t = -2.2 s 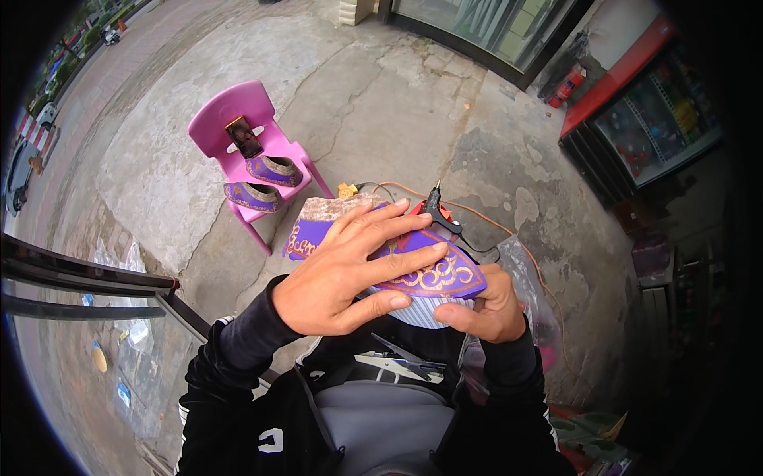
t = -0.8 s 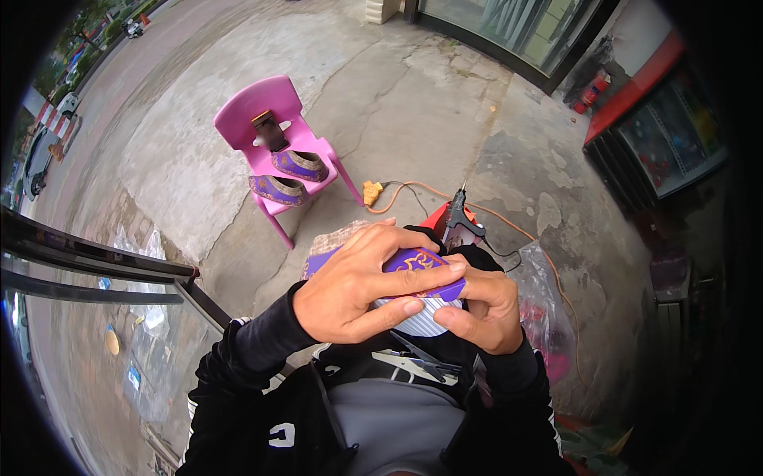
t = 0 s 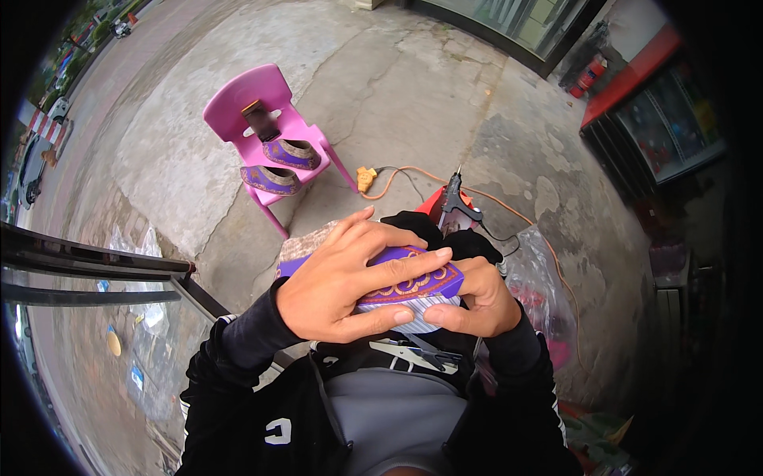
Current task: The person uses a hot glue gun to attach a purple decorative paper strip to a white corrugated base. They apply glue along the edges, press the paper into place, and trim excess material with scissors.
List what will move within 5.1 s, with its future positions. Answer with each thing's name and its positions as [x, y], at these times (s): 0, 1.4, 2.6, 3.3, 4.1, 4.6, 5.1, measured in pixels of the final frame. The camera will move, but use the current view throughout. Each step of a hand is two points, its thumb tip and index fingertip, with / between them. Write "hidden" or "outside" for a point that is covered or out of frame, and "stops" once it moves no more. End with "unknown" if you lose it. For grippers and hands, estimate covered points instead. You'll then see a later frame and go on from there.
purple gold-patterned paper shoe with striped sole: [405, 280] [348, 268] [376, 234] [379, 239] [380, 241] stops
black hot glue gun: [453, 200] [453, 200] [564, 135] [475, 258] [484, 249] stops
left hand: [407, 318]/[440, 260] [370, 301]/[356, 218] [392, 258]/[377, 181] [394, 266]/[386, 189] [399, 269]/[387, 189] [402, 272]/[387, 187] [404, 277]/[389, 190]
right hand: [428, 320]/[409, 298] [372, 292]/[380, 272] [555, 158]/[540, 136] [469, 293]/[475, 258] [473, 279]/[482, 252] [472, 284]/[483, 258] [477, 282]/[486, 258]

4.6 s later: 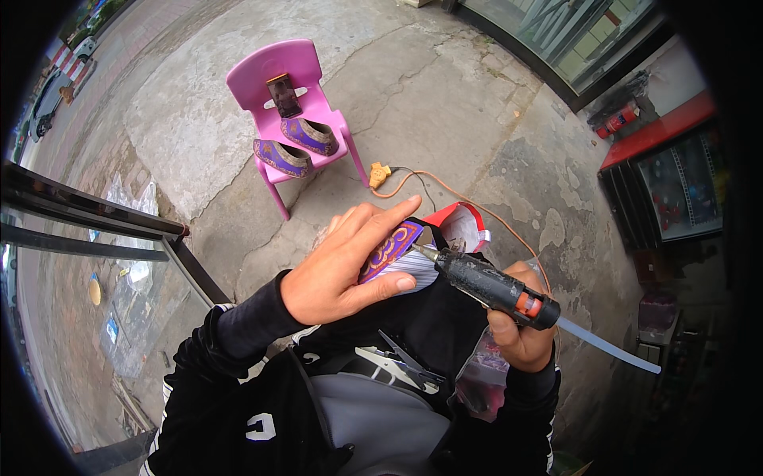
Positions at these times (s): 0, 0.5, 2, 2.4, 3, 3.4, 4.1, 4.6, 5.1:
purple gold-patterned paper shoe with striped sole: [393, 252] [397, 256] [398, 260] [391, 260] [389, 247] [403, 253] [392, 267] [394, 282] [389, 269]
black hot glue gun: [496, 288] [498, 283] [510, 275] [548, 196] [458, 225] [467, 224] stops
left hand: [409, 290]/[411, 197] [411, 295]/[413, 201] [407, 305]/[414, 208] [397, 302]/[398, 207] [395, 286]/[398, 194] [407, 291]/[418, 202] [396, 299]/[426, 234] [397, 307]/[420, 230] [381, 288]/[382, 230]
right hand: [477, 316]/[494, 291] [482, 314]/[496, 291] [505, 302]/[493, 286] [539, 206]/[562, 187] [461, 249]/[478, 221] [472, 246]/[472, 225] [414, 275]/[430, 254] [405, 286]/[427, 263] [403, 292]/[421, 230]

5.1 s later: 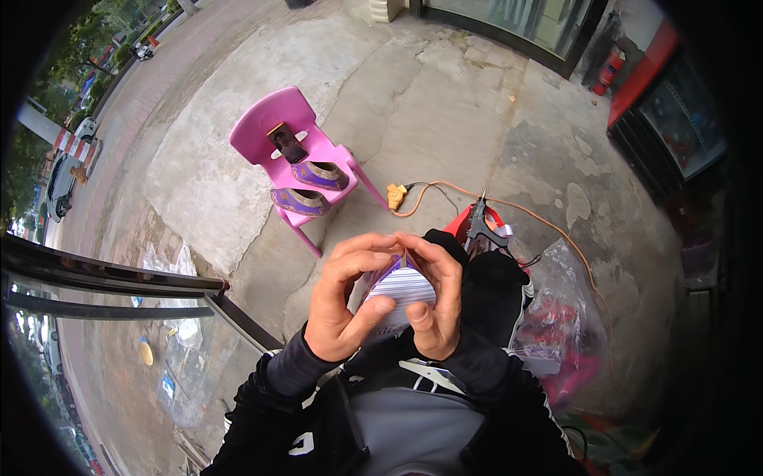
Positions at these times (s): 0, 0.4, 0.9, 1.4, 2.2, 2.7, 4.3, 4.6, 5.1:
purple gold-patterned paper shoe with striped sole: [396, 286] [393, 291] [398, 298] [401, 307] [401, 327] [399, 308] [391, 302] [379, 351] [399, 386]
left hand: [391, 304]/[380, 253] [385, 303]/[379, 260] [388, 304]/[389, 268] [389, 305]/[392, 279] [406, 319]/[388, 299] [436, 325]/[406, 263] [400, 310]/[385, 298] [386, 371]/[374, 348] [375, 385]/[375, 360]
right hand: [412, 305]/[420, 244] [412, 306]/[409, 243] [415, 299]/[406, 248] [412, 302]/[406, 254] [412, 306]/[405, 287] [443, 305]/[430, 283] [401, 316]/[403, 272] [464, 359]/[400, 293] [487, 420]/[399, 298]

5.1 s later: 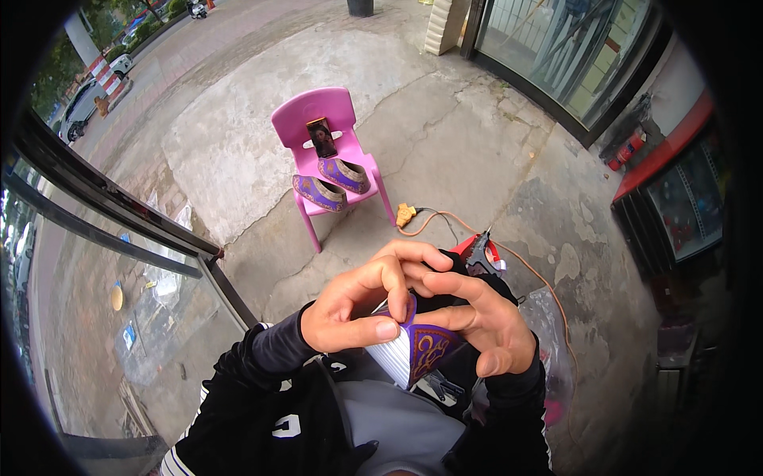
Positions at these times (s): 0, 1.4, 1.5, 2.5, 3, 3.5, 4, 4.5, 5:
purple gold-patterned paper shoe with striped sole: [415, 343] [401, 315] [401, 315] [415, 281] [474, 288] [489, 300] [493, 313] stops
left hand: [397, 335]/[396, 317] [407, 359]/[437, 277] [407, 362]/[436, 277] [431, 322]/[434, 225] [482, 314]/[522, 279] [488, 305]/[495, 289] [489, 305]/[497, 294] [485, 310]/[495, 297] [483, 311]/[495, 298]
right hand: [493, 377]/[423, 272] [497, 388]/[427, 275] [494, 391]/[426, 278] [509, 295]/[485, 222] [491, 324]/[521, 278] [500, 322]/[520, 292] [516, 322]/[520, 302] stops

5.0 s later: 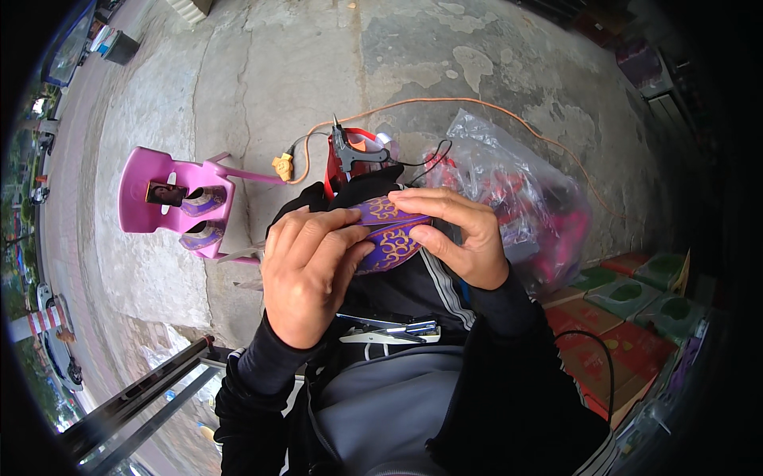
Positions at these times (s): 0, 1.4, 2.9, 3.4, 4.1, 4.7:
purple gold-patterned paper shoe with striped sole: [376, 236] [372, 230] [372, 225] [365, 219] [334, 221] [263, 215]
left hand: [363, 248]/[358, 230] [362, 239]/[358, 230] [365, 236]/[361, 221] [368, 235]/[369, 218] [350, 239]/[336, 236] [314, 251]/[297, 236]
right hand: [415, 229]/[403, 203] [413, 219]/[406, 204] [414, 221]/[406, 207] [417, 219]/[408, 206] [394, 217]/[380, 207] [369, 215]/[353, 208]

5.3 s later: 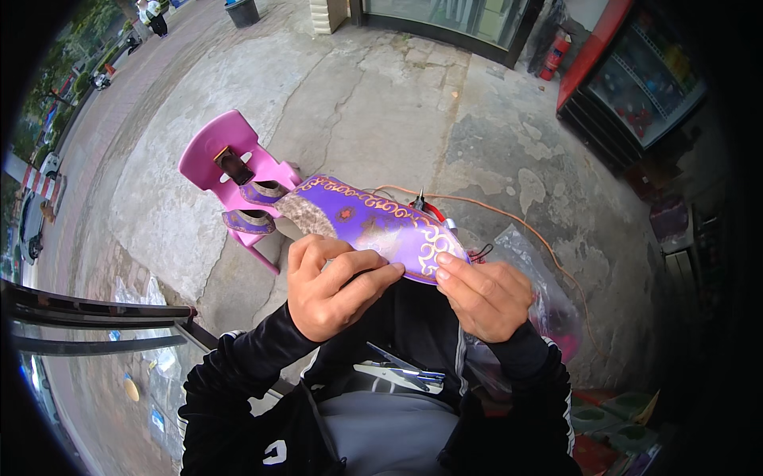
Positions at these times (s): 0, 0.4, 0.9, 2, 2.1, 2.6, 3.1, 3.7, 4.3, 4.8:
purple gold-patterned paper shoe with striped sole: [376, 228] [382, 228] [385, 232] [408, 263] [412, 261] [407, 270] [347, 252] [405, 260] [459, 282] [465, 295]
cream and metal plier stapler: [401, 374] [401, 374] [401, 374] [401, 374] [401, 374] [401, 374] [383, 360] [457, 337] [548, 265] [538, 259]
left hand: [383, 280]/[393, 269] [379, 272]/[376, 265] [394, 278]/[391, 264] [418, 267]/[419, 255] [419, 267]/[419, 256] [416, 269]/[411, 259] [337, 239]/[330, 234] [399, 237]/[393, 234] [452, 266]/[447, 261] [458, 268]/[451, 267]
right hand: [449, 278]/[446, 271] [452, 273]/[450, 266] [449, 276]/[447, 266] [453, 259]/[450, 251] [453, 260]/[450, 252] [450, 264]/[446, 256] [387, 370]/[390, 339] [440, 340]/[448, 285] [646, 258]/[600, 166] [629, 216]/[591, 162]

